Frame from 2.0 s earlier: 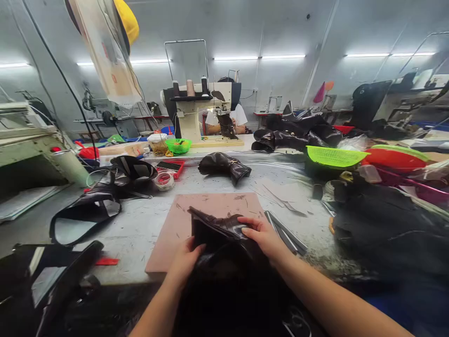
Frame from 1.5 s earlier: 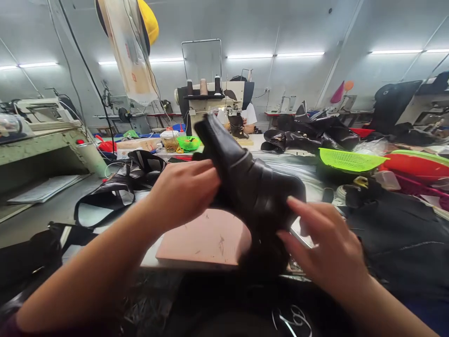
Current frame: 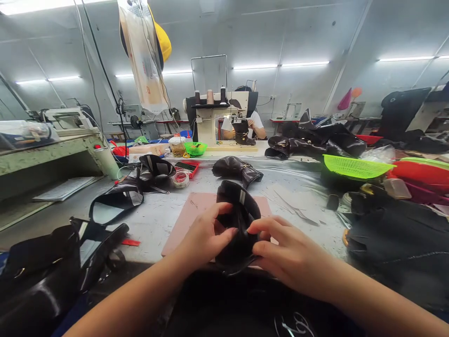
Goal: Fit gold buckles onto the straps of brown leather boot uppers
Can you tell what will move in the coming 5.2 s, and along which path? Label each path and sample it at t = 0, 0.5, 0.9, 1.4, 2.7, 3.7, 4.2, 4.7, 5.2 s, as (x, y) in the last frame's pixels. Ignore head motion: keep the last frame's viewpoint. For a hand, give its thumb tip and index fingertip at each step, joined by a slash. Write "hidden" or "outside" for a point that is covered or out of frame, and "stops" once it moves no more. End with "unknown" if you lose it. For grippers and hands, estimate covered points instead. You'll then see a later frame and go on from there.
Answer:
brown leather boot upper with gold buckle: (237, 227) (238, 231) (236, 232) (233, 237) (234, 237) (245, 251) (252, 272) (247, 287) (245, 284)
left hand: (233, 230)/(232, 211) (241, 240)/(230, 228) (239, 252)/(233, 242) (230, 245)/(228, 232) (227, 247)/(223, 247) (232, 262)/(227, 266) (236, 268)/(233, 271) (221, 288)/(243, 277) (233, 282)/(249, 274)
right hand: (256, 252)/(258, 258) (257, 261)/(263, 275) (260, 260)/(262, 272) (242, 243)/(252, 246) (245, 238)/(253, 242) (249, 257)/(262, 263) (255, 268)/(265, 272) (264, 270)/(284, 287) (270, 263)/(282, 278)

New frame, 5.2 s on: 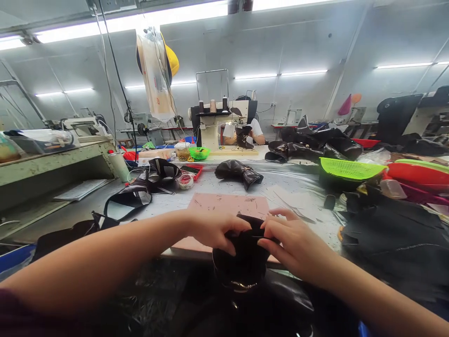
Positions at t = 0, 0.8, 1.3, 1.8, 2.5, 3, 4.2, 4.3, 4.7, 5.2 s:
brown leather boot upper with gold buckle: (241, 255) (256, 244) (258, 242) (264, 238) (263, 242) (248, 253) (246, 235) (247, 233) (243, 234) (237, 235)
left hand: (232, 254)/(245, 248) (259, 233)/(266, 229) (255, 233)/(277, 229) (257, 229)/(260, 231) (261, 227)/(264, 228) (253, 251)/(250, 258) (220, 239)/(222, 240) (216, 233)/(221, 234) (217, 232)/(223, 234) (218, 243)/(228, 244)
right hand: (261, 238)/(270, 249) (276, 224)/(286, 236) (272, 224)/(286, 235) (271, 229)/(263, 229) (266, 222)/(266, 219) (261, 260)/(267, 256) (306, 182)/(297, 200) unknown

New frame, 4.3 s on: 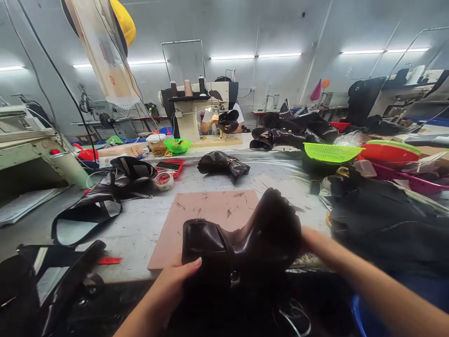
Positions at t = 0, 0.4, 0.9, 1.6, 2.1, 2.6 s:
brown leather boot upper with gold buckle: (242, 248) (237, 247) (231, 250) (229, 261) (231, 261) (234, 261)
left hand: (204, 256)/(210, 252) (205, 250)/(212, 252) (207, 265)/(220, 264) (195, 274)/(215, 268) (196, 279)/(222, 267) (201, 281)/(220, 274)

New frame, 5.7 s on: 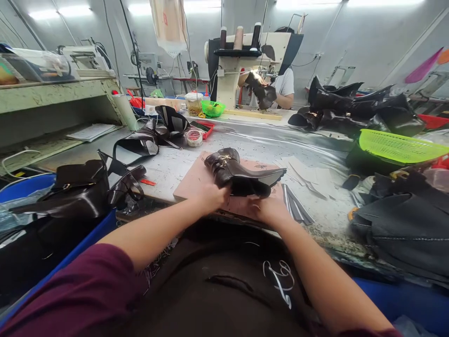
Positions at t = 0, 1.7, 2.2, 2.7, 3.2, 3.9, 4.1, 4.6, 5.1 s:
brown leather boot upper with gold buckle: (239, 175) (246, 171) (238, 171) (249, 173) (249, 173) (250, 175) (250, 173) (248, 181) (251, 178)
left hand: (225, 200)/(226, 195) (249, 206)/(260, 198) (233, 198)/(233, 195) (238, 198)/(238, 195) (236, 201)/(234, 197) (250, 221)/(254, 210) (251, 216)/(260, 208) (213, 205)/(223, 207) (241, 193)/(243, 186)
right hand: (251, 205)/(252, 204) (256, 178)/(249, 173) (246, 197)/(243, 194) (253, 202)/(255, 195) (253, 208)/(254, 199) (263, 206)/(267, 208) (265, 202)/(267, 209) (253, 187)/(249, 177) (254, 194)/(249, 186)

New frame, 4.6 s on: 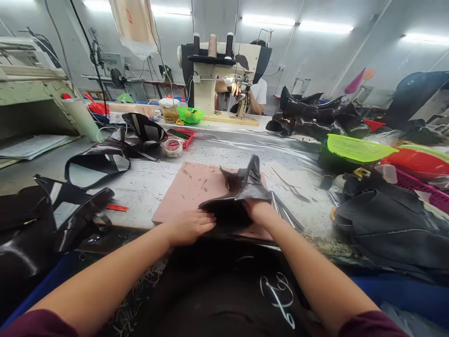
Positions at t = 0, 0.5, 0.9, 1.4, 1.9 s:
brown leather boot upper with gold buckle: (239, 195) (240, 190) (243, 191) (243, 193) (218, 202)
left hand: (204, 229)/(215, 228) (233, 209)/(233, 200) (232, 213)/(238, 202) (219, 210)/(219, 193) (236, 243)/(240, 251)
right hand: (245, 200)/(239, 189) (246, 207)/(239, 198) (251, 230)/(234, 220) (238, 195)/(240, 179) (216, 235)/(215, 217)

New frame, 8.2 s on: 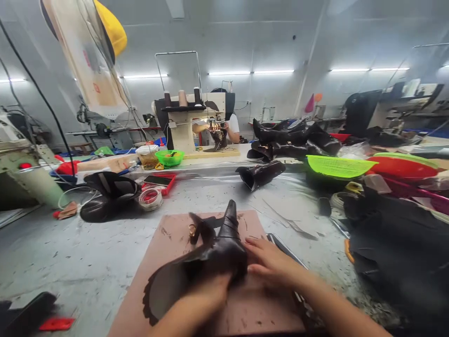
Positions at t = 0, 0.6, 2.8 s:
brown leather boot upper with grey toe lining: (207, 257) (209, 251) (223, 253)
white stiffener sheet: hidden (278, 197) (241, 273)
left hand: (238, 283)/(240, 266) (250, 291)/(242, 268) (254, 335)/(230, 276)
right hand: (254, 258)/(243, 240) (277, 196)/(277, 197) (255, 267)/(246, 251)

